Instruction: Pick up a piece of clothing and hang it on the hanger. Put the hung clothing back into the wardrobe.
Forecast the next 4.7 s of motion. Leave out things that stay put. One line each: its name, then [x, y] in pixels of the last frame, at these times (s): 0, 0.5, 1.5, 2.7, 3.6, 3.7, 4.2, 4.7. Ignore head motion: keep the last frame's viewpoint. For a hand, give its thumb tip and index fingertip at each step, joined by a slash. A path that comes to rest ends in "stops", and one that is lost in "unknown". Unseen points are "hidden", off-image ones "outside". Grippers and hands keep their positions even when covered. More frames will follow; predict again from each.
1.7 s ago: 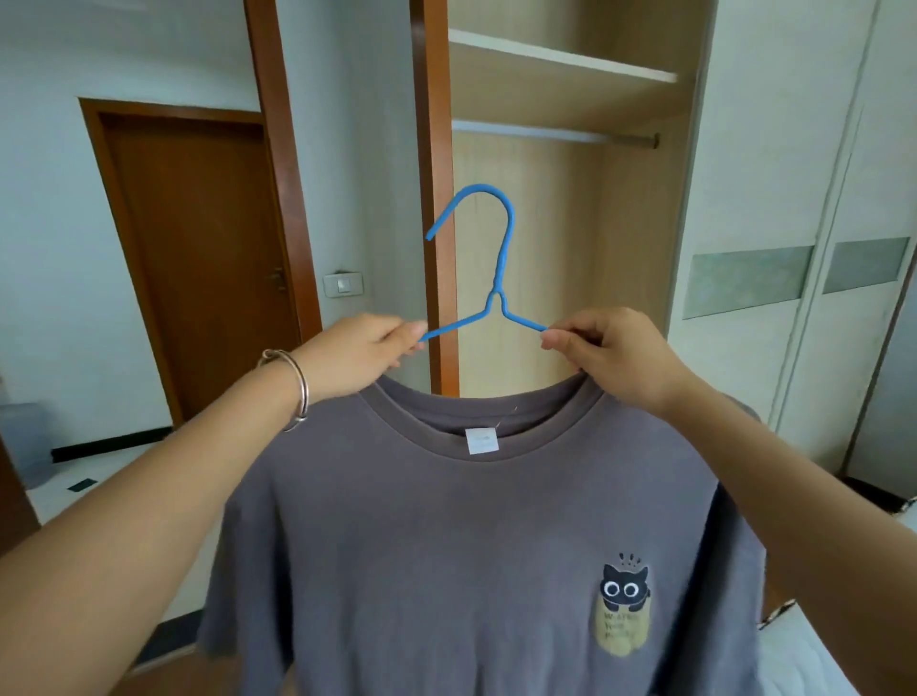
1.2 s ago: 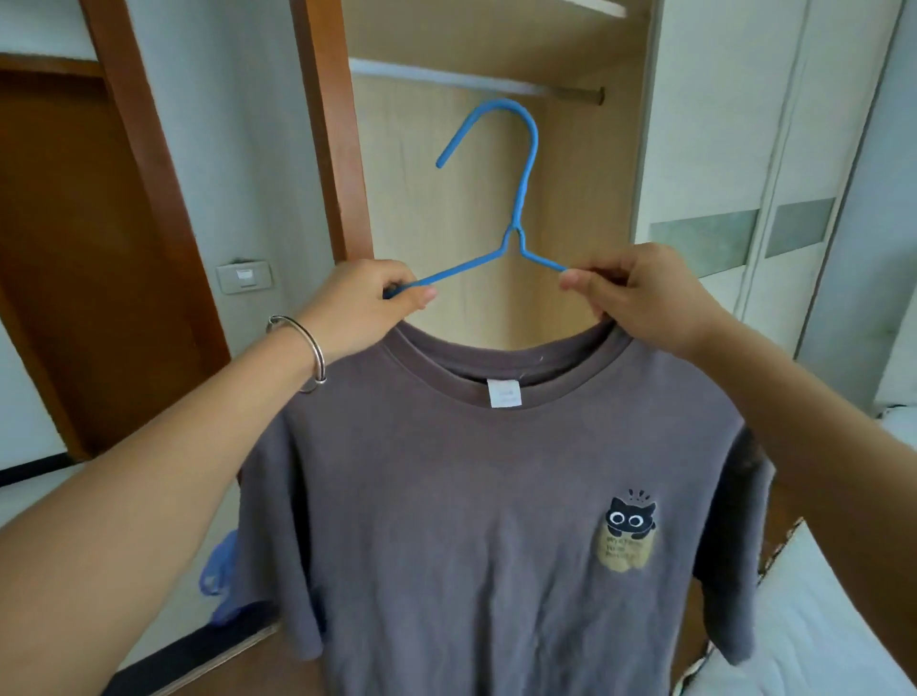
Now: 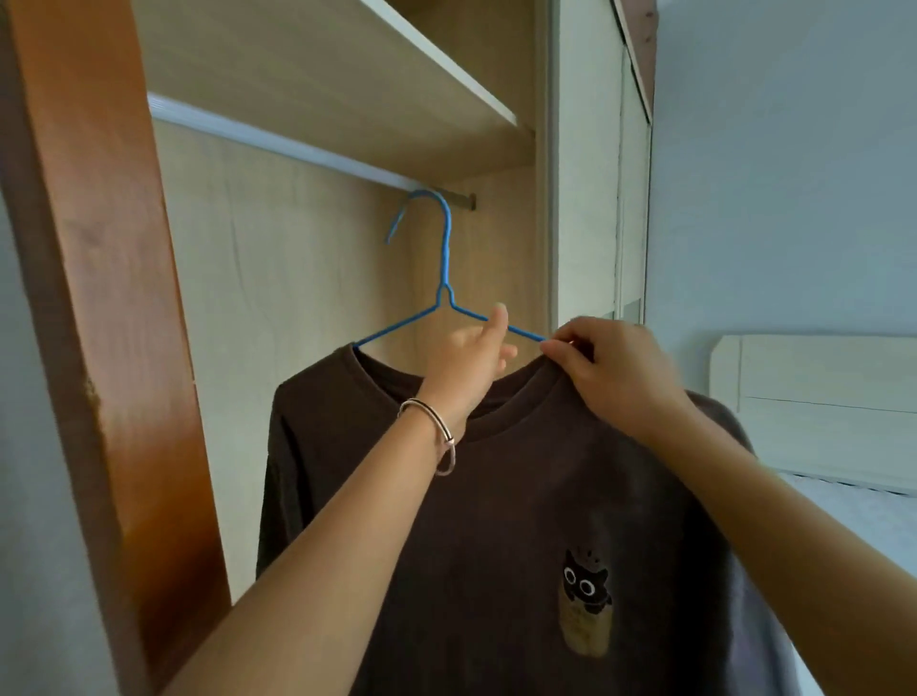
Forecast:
grey cat-print T-shirt on blue hanger: [509, 531] [390, 398] [210, 365] [229, 402] hidden hidden hidden hidden
left hand: [504, 308]/[520, 352] [348, 240]/[370, 258] [228, 301]/[226, 300] [376, 651]/[386, 645] unknown
right hand: [542, 332]/[539, 342] [422, 302]/[432, 327] [226, 205]/[214, 230] [352, 604]/[357, 566] unknown

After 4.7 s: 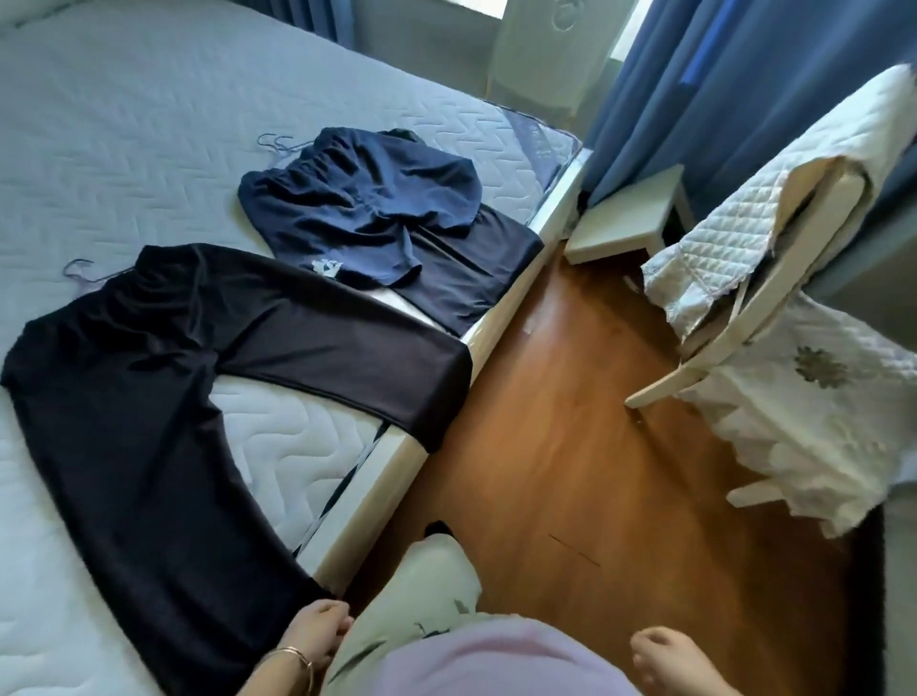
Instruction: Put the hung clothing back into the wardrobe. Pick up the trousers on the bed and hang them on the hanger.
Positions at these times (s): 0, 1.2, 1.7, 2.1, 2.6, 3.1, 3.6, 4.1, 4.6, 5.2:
navy shorts on purple hanger: [361, 201] [361, 201] [361, 201] [350, 206] [349, 185] [342, 125] outside outside [163, 285] hidden
left hand: [344, 619]/[351, 632] [358, 247]/[361, 246] [291, 215]/[274, 218] [288, 219]/[276, 229] [292, 223]/[276, 228] [248, 118]/[233, 116] outside outside unknown
right hand: [628, 647]/[628, 659] [445, 187]/[442, 195] [321, 159]/[322, 165] [285, 156]/[276, 152] [274, 126]/[274, 129] [274, 47]/[271, 54] outside outside unknown

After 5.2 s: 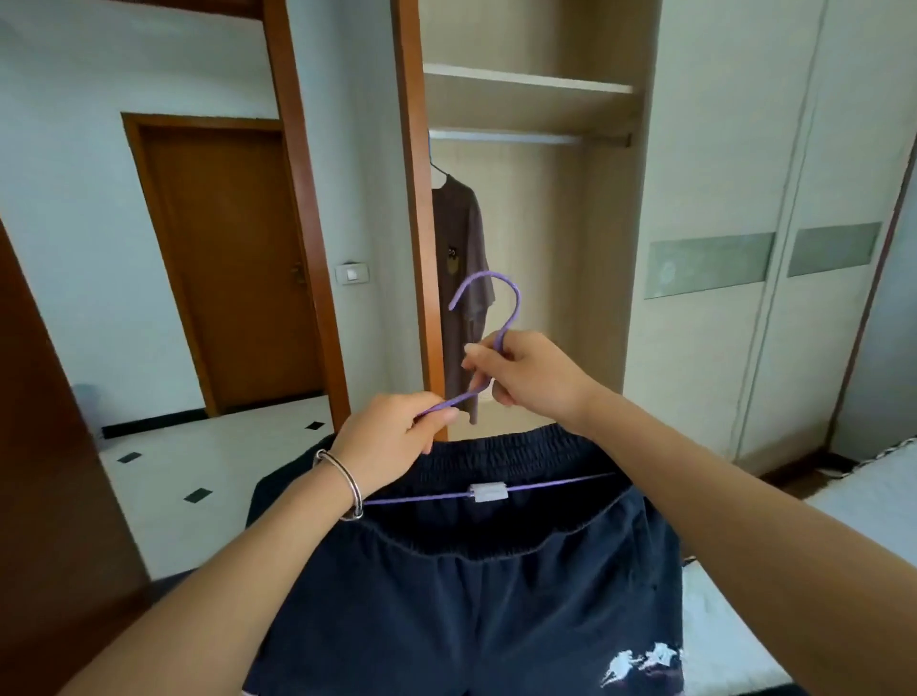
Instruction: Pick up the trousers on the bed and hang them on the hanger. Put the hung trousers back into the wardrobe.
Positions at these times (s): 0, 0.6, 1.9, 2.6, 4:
navy shorts on purple hanger: [473, 588] [423, 410] [540, 358] [587, 297] [583, 207]
left hand: [456, 404]/[444, 440] [413, 302]/[411, 322] [512, 277]/[521, 284] [575, 242]/[577, 246] [572, 149]/[577, 150]
right hand: [467, 343]/[468, 376] [482, 313]/[486, 325] [583, 281]/[592, 284] [601, 245]/[602, 246] [587, 154]/[590, 155]

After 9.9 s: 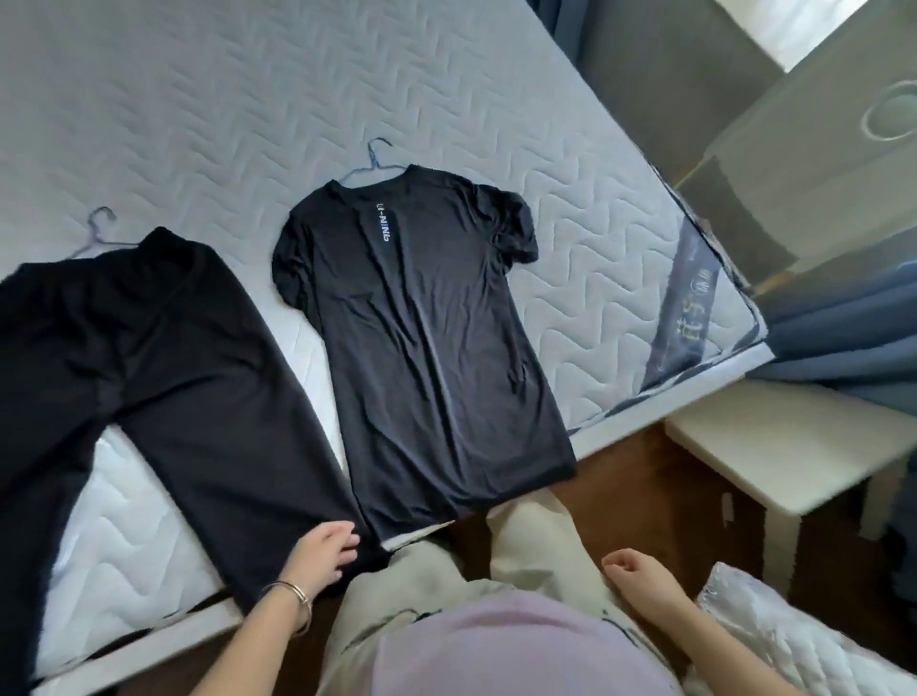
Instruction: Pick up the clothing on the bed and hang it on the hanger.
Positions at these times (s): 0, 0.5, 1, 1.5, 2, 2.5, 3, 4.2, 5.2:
black Li-Ning T-shirt on blue hanger: [423, 337] [423, 337] [423, 337] [398, 258] [383, 193] [371, 2] [67, 190] hidden hidden
left hand: [345, 534]/[358, 531] [377, 428]/[383, 425] [362, 251]/[347, 238] [364, 256]/[349, 241] [356, 212]/[359, 218] outside unknown
right hand: [610, 569]/[598, 568] [547, 349]/[546, 357] [426, 211]/[421, 211] [371, 163]/[372, 162] [364, 81]/[357, 83] outside unknown

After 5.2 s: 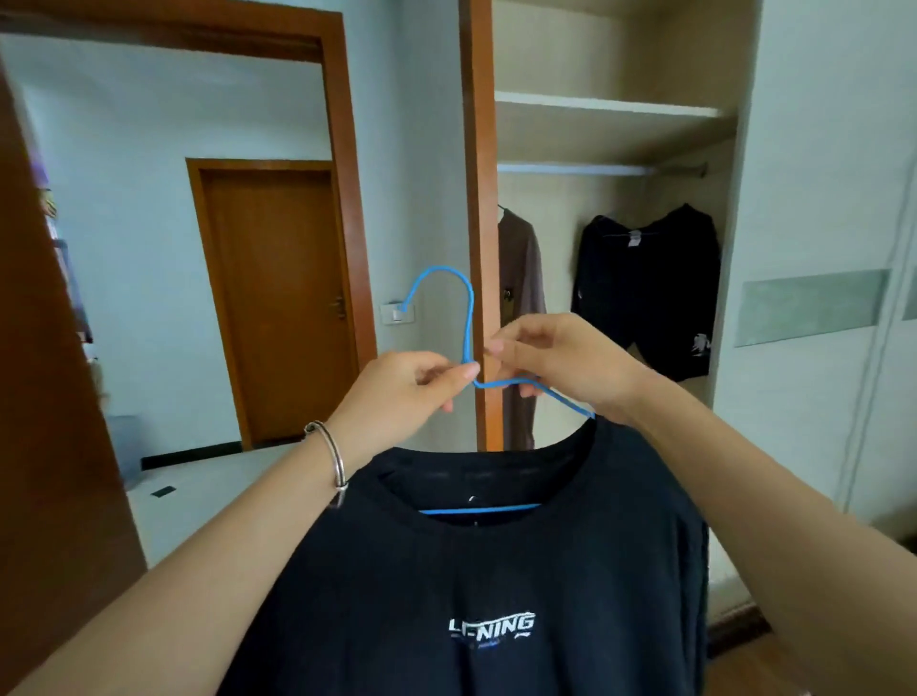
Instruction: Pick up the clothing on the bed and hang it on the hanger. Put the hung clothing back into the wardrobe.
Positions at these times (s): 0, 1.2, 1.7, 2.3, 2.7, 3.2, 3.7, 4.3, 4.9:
black Li-Ning T-shirt on blue hanger: [480, 588] [583, 411] [600, 385] [630, 379] [673, 354] [670, 317] [602, 285] [551, 254] [530, 289]
left hand: [474, 353]/[475, 377] [614, 295]/[617, 307] [627, 292]/[632, 292] [643, 354]/[650, 362] [668, 336]/[674, 340] [657, 250]/[664, 251] [594, 221]/[593, 221] [553, 213]/[550, 213] [535, 249]/[530, 243]
right hand: [481, 341]/[487, 365] [636, 315]/[644, 304] [634, 286]/[633, 295] [652, 273]/[656, 278] [677, 270]/[678, 276] [658, 254]/[653, 246] [613, 243]/[608, 247] [546, 203]/[546, 203] [522, 218]/[518, 224]

